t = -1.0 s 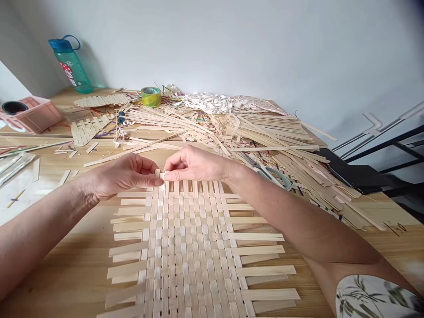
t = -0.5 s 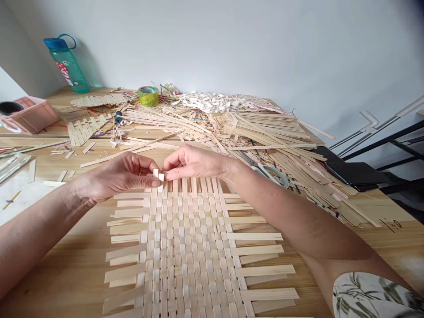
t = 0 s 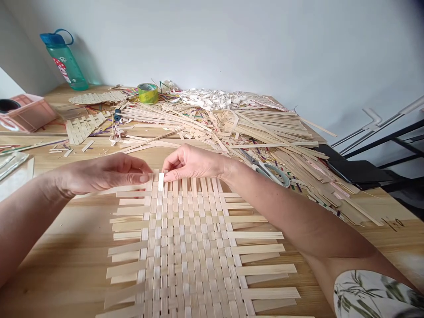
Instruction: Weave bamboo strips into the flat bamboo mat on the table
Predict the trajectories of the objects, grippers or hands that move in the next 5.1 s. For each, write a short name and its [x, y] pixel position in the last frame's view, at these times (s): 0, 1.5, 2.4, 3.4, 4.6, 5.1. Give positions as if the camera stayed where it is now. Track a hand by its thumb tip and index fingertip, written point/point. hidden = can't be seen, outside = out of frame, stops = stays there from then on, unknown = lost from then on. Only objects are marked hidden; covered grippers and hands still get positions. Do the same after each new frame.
left hand: [149, 179]/[146, 186] [144, 183]/[138, 194] [142, 182]/[129, 192] [145, 181]/[135, 193] [145, 184]/[134, 195] [150, 188]/[140, 197]

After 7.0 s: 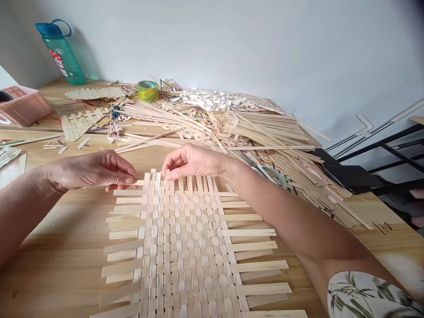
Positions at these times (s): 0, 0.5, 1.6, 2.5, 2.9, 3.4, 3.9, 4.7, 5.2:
left hand: [136, 182]/[127, 193] [135, 180]/[120, 191] [135, 179]/[120, 190] [138, 179]/[133, 190] [138, 181]/[121, 192] stops
right hand: [166, 180]/[165, 178] [169, 182]/[171, 182] [173, 179]/[174, 183] [170, 179]/[171, 187] [174, 180]/[169, 170] [173, 181]/[171, 177] [173, 182]/[172, 177] [175, 179]/[173, 174] [173, 181]/[177, 183]

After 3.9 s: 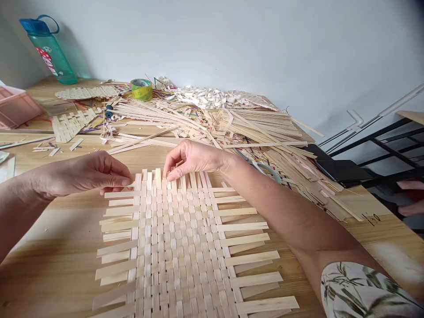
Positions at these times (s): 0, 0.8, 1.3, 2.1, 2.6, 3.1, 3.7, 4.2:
right hand: [168, 182]/[167, 178] [170, 179]/[168, 174] [168, 181]/[173, 183] [170, 180]/[177, 183] [171, 178]/[171, 182] [171, 178]/[172, 183] [166, 175]/[171, 186] [172, 180]/[171, 173]

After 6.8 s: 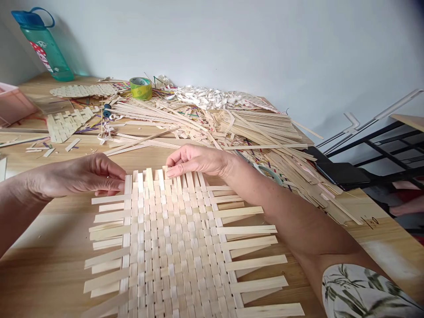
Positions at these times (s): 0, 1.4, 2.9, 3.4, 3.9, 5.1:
large woven bamboo mat: [176, 245] [175, 240] stops
right hand: [167, 176]/[171, 177] [175, 177]/[174, 175] [175, 174]/[168, 168] [170, 180]/[177, 179] [171, 178]/[179, 178] [176, 175]/[174, 175]

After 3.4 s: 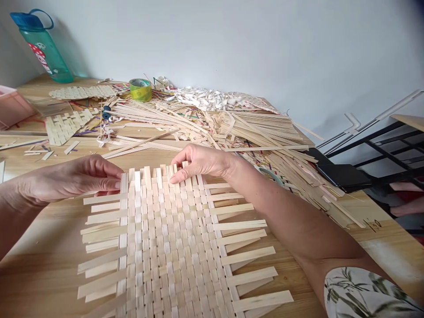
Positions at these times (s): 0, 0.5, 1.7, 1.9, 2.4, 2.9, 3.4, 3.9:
right hand: [170, 184]/[177, 183] [171, 182]/[179, 181] [176, 179]/[174, 179] [176, 178]/[174, 178] [179, 178]/[176, 178] [174, 174]/[173, 179] stops

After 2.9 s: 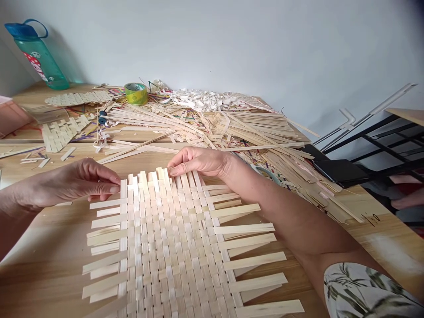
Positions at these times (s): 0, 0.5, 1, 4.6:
large woven bamboo mat: [174, 244] [174, 244] [175, 244] [170, 233]
thin bamboo strip: [117, 191] [118, 189] [119, 190] [92, 187]
left hand: [117, 190]/[115, 200] [115, 189]/[114, 199] [116, 190]/[116, 200] [107, 178]/[112, 176]
right hand: [170, 177]/[169, 181] [173, 178]/[172, 179] [171, 179]/[169, 179] [174, 175]/[176, 172]

